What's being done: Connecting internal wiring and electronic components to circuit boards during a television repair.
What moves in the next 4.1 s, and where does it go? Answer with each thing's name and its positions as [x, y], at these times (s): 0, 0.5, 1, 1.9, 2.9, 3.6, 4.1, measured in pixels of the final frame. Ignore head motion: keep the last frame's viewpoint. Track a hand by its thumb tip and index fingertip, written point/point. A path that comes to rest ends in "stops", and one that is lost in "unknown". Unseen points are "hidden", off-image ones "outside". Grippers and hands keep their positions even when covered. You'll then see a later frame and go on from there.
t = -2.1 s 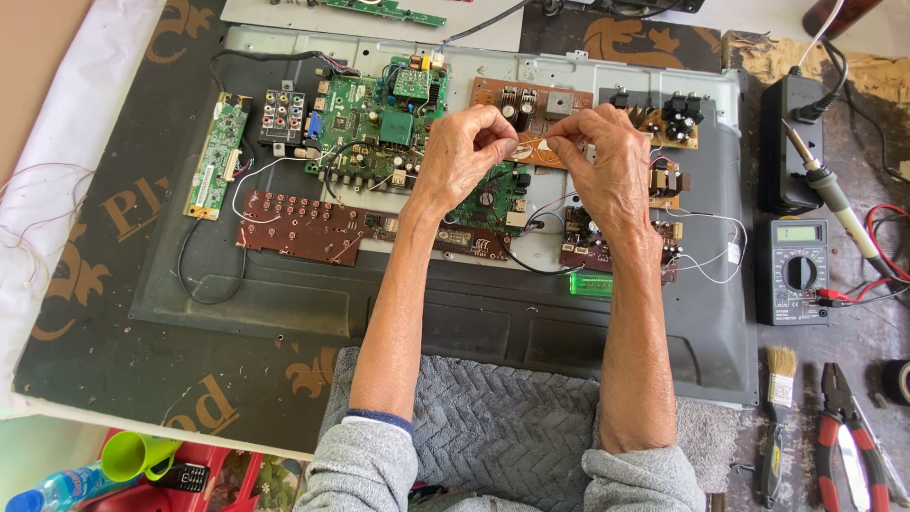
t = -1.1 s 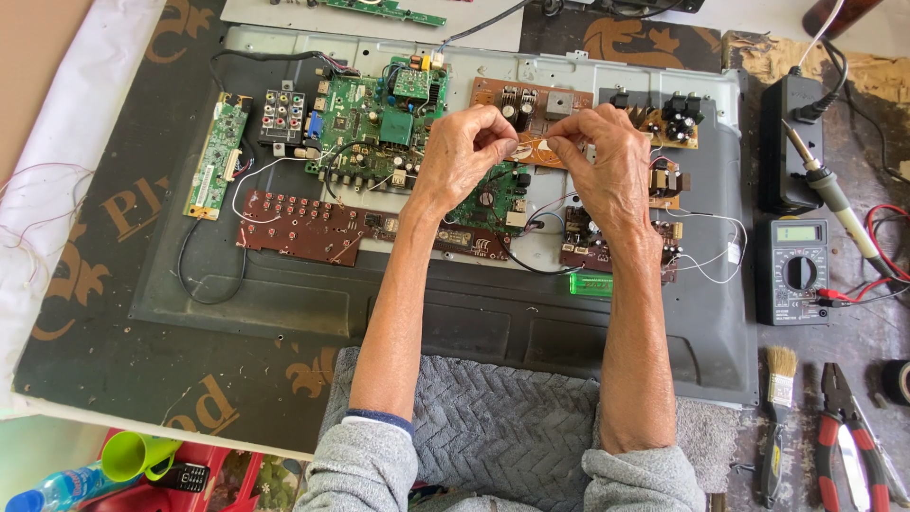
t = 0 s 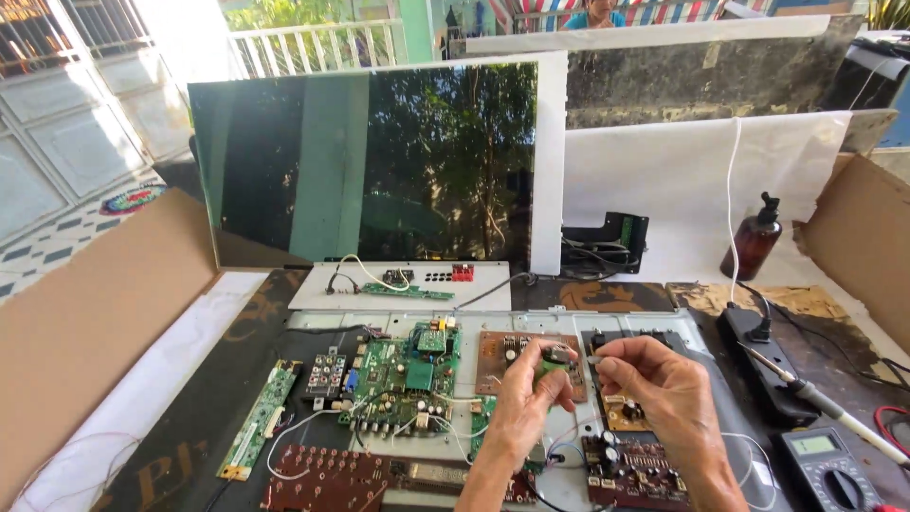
green lighter: [552, 364] [552, 373] [541, 370] [543, 379] [541, 395] [537, 393] [548, 393]
short translucent glue stick: [594, 361] [589, 363] [579, 364] [584, 365] [577, 372] [581, 367] [571, 373]
left hand: [565, 369]/[573, 359] [569, 371]/[580, 360] [552, 366]/[569, 356] [563, 379]/[565, 372] [568, 386]/[557, 420] [564, 382]/[557, 419] [572, 393]/[560, 400]
right hand: [602, 368]/[597, 360] [594, 360]/[595, 358] [584, 361]/[589, 360] [588, 360]/[596, 364] [583, 364]/[590, 369] [586, 359]/[593, 363] [578, 366]/[582, 370]

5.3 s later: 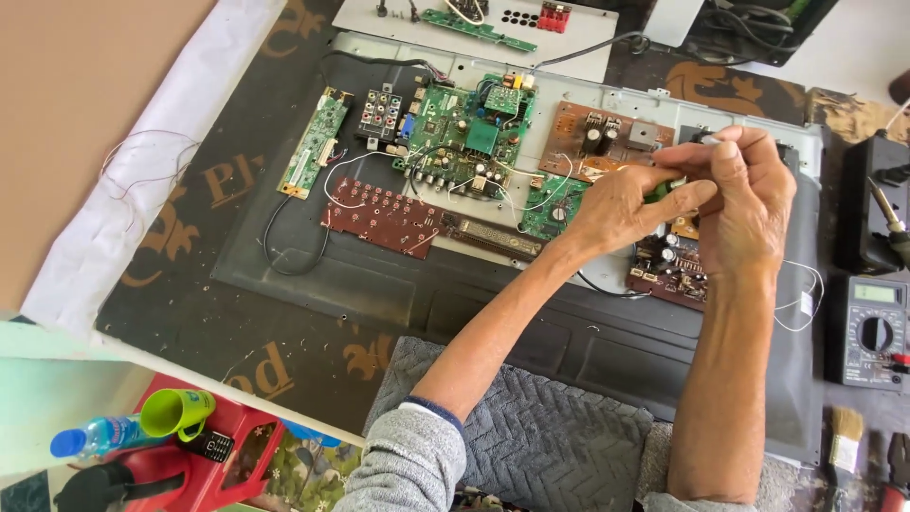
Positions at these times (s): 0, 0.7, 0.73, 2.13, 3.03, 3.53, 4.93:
green lighter: [660, 189] [654, 181] [657, 182] [650, 177] [649, 183] stops
short translucent glue stick: [710, 141] [701, 155] [704, 157] [695, 162] [687, 166] [704, 156] [684, 166]
left hand: [702, 191]/[695, 202] [693, 178]/[675, 165] [693, 179]/[676, 167] [691, 174]/[662, 152] [673, 188]/[660, 158] [684, 174]/[665, 159] [670, 193]/[659, 163]
right hand: [724, 141]/[718, 146] [720, 152]/[717, 152] [719, 153]/[716, 153] [710, 155]/[709, 159] [699, 161]/[697, 160] [717, 152]/[717, 155] [697, 160]/[696, 163]

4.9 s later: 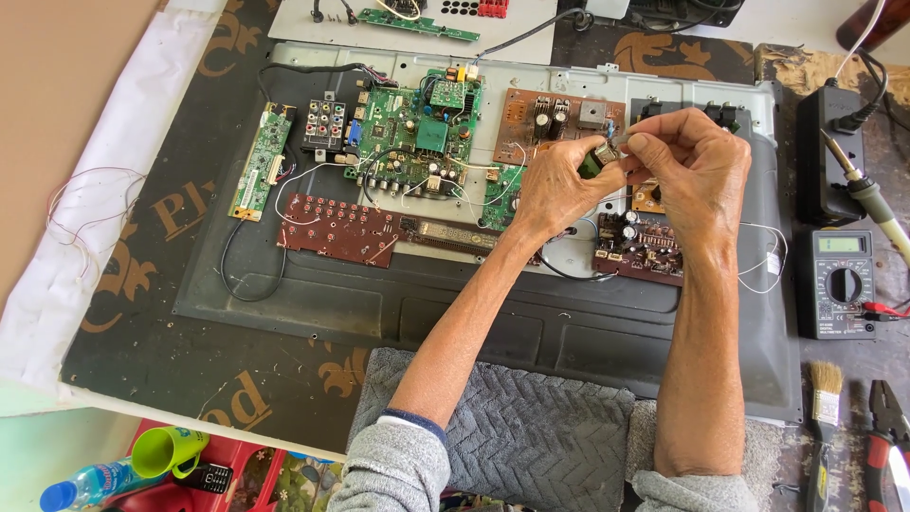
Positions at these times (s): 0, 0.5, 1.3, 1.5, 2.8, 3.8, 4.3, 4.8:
green lighter: [593, 162] [592, 163] [591, 163] [590, 163] [587, 161] [612, 243] [611, 296] [611, 296]
short translucent glue stick: [621, 141] [620, 141] [619, 142] [620, 139] [621, 137] [671, 116] stops
left hand: [615, 169]/[605, 139] [617, 168]/[604, 141] [615, 167]/[605, 145] [614, 168]/[602, 141] [611, 165]/[594, 146] [624, 289]/[622, 280] [616, 258]/[613, 256] [460, 141]/[467, 143]
right hand: [633, 134]/[633, 137] [633, 132]/[631, 138] [632, 133]/[631, 137] [634, 131]/[634, 135] [633, 130]/[632, 136] [680, 108]/[682, 118] [690, 110]/[692, 115] [677, 109]/[684, 117]

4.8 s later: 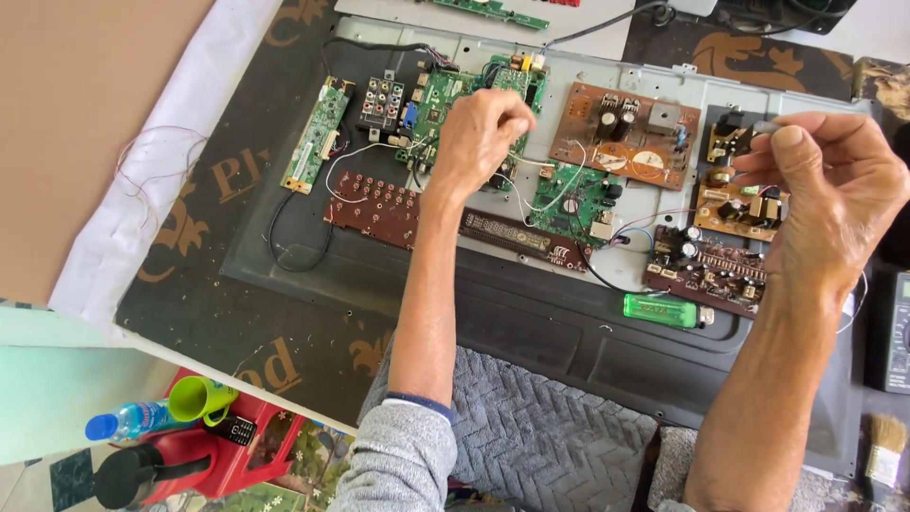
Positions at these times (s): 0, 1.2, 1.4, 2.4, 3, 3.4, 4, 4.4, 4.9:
short translucent glue stick: [765, 128] [762, 125] [761, 124] [680, 138] [593, 94] hidden hidden hidden hidden
thin white wire: [515, 192] [523, 202] [562, 111] [573, 77] [574, 81] [575, 84] hidden hidden hidden
left hand: [524, 132]/[530, 135] [558, 180]/[562, 181] [567, 129]/[582, 137] [565, 101]/[560, 103] [558, 110]/[562, 99] [549, 106]/[559, 110] [561, 99]/[566, 87] [572, 97]/[572, 96] [578, 101]/[570, 101]
right hand: [777, 119]/[782, 129] [775, 115]/[775, 123] [770, 115]/[773, 124] [687, 139]/[690, 145] [601, 87]/[605, 84] [602, 85]/[605, 81] [598, 90]/[600, 81] [600, 86]/[603, 83] [594, 89]/[594, 86]

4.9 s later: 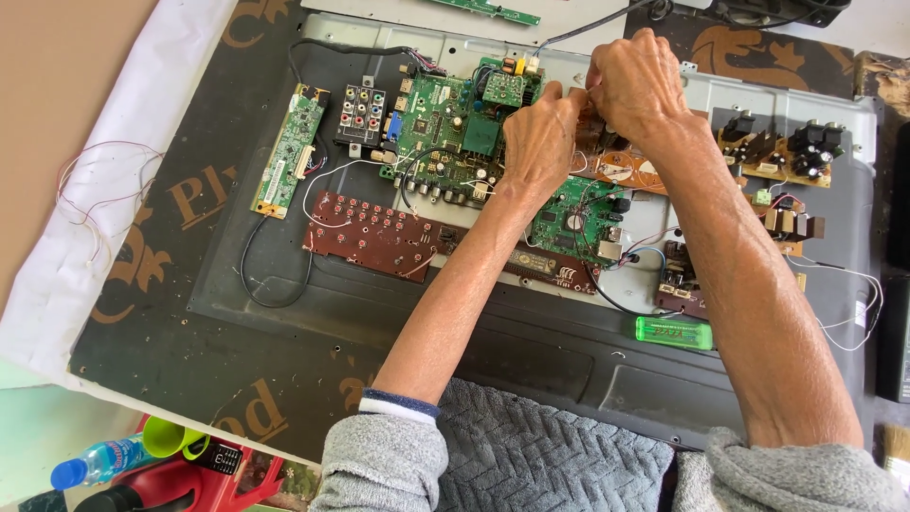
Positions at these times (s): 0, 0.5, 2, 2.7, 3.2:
right hand: [599, 87]/[598, 84] [593, 92]/[599, 87] [597, 91]/[611, 84] [607, 86]/[614, 83] [631, 26]/[636, 21]

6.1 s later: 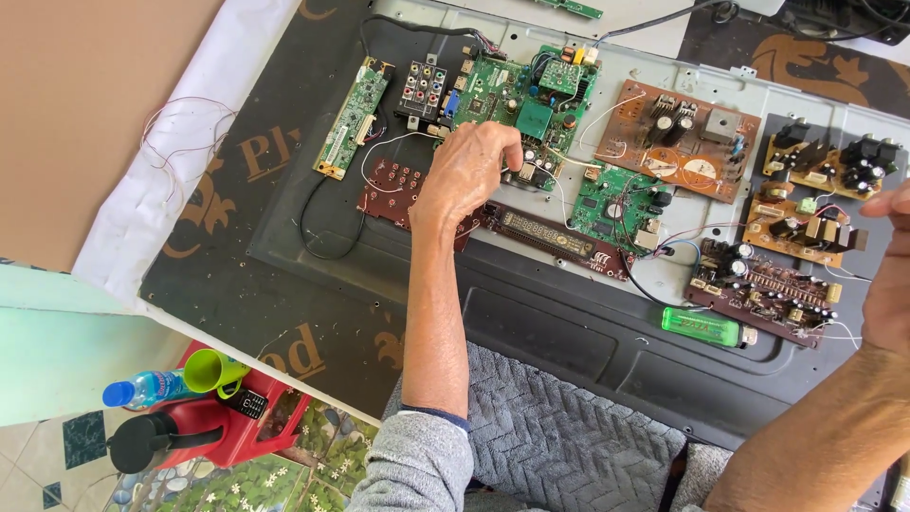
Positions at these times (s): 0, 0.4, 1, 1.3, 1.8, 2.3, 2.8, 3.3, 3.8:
short translucent glue stick: hidden hidden hidden hidden hidden outside outside [897, 162] [734, 184]
thin white wire: [549, 175] [552, 175] [553, 176] [560, 174] [595, 160] [639, 141] [645, 129] [662, 136] [693, 175]
left hand: [476, 161]/[515, 171] [467, 174]/[508, 189] [501, 172]/[515, 181] [535, 161]/[536, 165] [597, 138]/[598, 144] [626, 140]/[630, 145] [635, 129]/[635, 136] [650, 140]/[657, 145] [691, 173]/[683, 177]

